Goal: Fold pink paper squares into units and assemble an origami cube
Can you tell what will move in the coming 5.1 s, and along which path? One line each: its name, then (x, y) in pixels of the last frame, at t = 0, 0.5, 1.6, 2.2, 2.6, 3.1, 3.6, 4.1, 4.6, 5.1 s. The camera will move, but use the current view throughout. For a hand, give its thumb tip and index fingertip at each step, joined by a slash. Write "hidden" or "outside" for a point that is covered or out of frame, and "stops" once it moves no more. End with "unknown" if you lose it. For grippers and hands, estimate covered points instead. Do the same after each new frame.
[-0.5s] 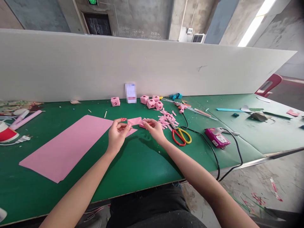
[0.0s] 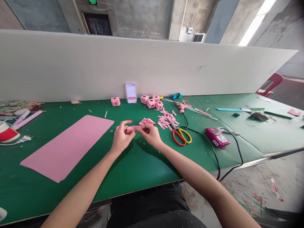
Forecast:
folded pink paper piece: (134, 128) (152, 113) (149, 123) hidden hidden hidden hidden hidden hidden hidden
folded pink paper piece: (131, 132) (131, 132) (134, 130) (134, 130) (137, 132) (139, 131) (140, 134) (140, 134) stops
left hand: (135, 131)/(132, 123) (125, 128)/(122, 122) (132, 130)/(131, 122) (134, 128)/(130, 121) (135, 127)/(130, 121) (138, 132)/(134, 121) unknown
right hand: (136, 129)/(140, 132) (154, 115)/(155, 120) (150, 124)/(145, 122) (135, 135)/(136, 124) (135, 135)/(136, 129) (136, 134)/(140, 131) (136, 136)/(140, 134) (136, 137)/(140, 134) (137, 130)/(139, 132) (136, 129)/(138, 131)

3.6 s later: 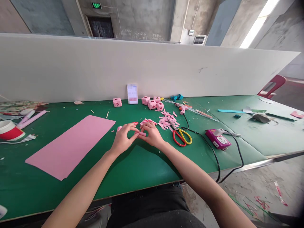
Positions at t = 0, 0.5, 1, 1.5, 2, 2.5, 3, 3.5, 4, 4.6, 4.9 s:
right hand: (137, 136)/(141, 134) (137, 137)/(140, 134) (138, 130)/(140, 132) (137, 130)/(139, 131) (136, 131)/(138, 132) (137, 130)/(138, 131) (136, 131)/(138, 134) (139, 129)/(142, 133) stops

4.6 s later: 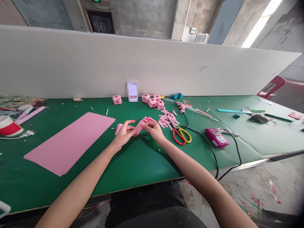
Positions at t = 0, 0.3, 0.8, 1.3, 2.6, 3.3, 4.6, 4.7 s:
folded pink paper piece: (139, 129) (138, 127) (138, 130) (138, 131) (150, 123) hidden hidden hidden
left hand: (139, 129)/(135, 122) (137, 127)/(131, 120) (139, 129)/(133, 122) (138, 129)/(134, 121) (137, 129)/(137, 124) (141, 133)/(140, 123) (133, 126)/(129, 116) (135, 128)/(134, 118)
right hand: (140, 124)/(143, 129) (140, 126)/(143, 129) (139, 128)/(140, 129) (138, 129)/(141, 130) (148, 124)/(149, 125) (140, 127)/(136, 123) (145, 128)/(145, 129) (142, 130)/(141, 131)

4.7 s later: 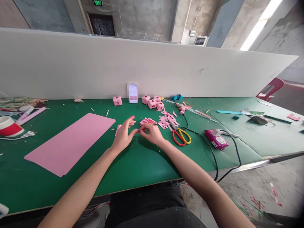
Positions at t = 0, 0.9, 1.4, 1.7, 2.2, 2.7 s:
folded pink paper piece: (142, 130) (138, 131) (134, 129) (137, 129) stops
right hand: (142, 131)/(142, 132) (141, 132)/(140, 132) (146, 126)/(145, 127) (139, 130)/(138, 130) (140, 130)/(141, 133) (138, 131)/(138, 132)

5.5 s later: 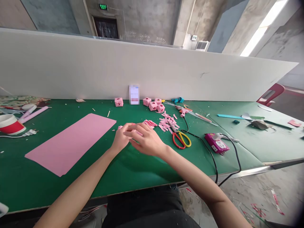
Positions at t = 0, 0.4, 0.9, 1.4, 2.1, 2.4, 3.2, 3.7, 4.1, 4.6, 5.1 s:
left hand: (135, 131)/(136, 127) (136, 130)/(136, 125) (138, 129)/(135, 123) (137, 128)/(134, 122) (138, 131)/(135, 123) (136, 128)/(131, 123) (136, 127)/(134, 124) (141, 132)/(138, 125) stops
right hand: (130, 142)/(123, 137) (136, 138)/(135, 131) (138, 133)/(139, 127) (140, 130)/(140, 127) (141, 130)/(140, 128) (144, 133)/(138, 126) (137, 135)/(139, 133) (140, 130)/(143, 132) (139, 131)/(142, 126) (139, 132)/(140, 132) (139, 132)/(140, 132)

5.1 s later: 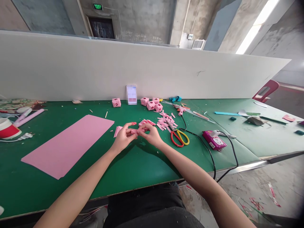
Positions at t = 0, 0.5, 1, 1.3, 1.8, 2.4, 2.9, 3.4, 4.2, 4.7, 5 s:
left hand: (139, 133)/(137, 124) (140, 135)/(137, 126) (139, 131)/(133, 124) (138, 130)/(133, 124) (139, 131)/(133, 124) (138, 130)/(132, 124) (137, 129)/(131, 123) (137, 133)/(134, 126) (135, 130)/(131, 121) (138, 132)/(135, 125) (138, 131)/(135, 125)

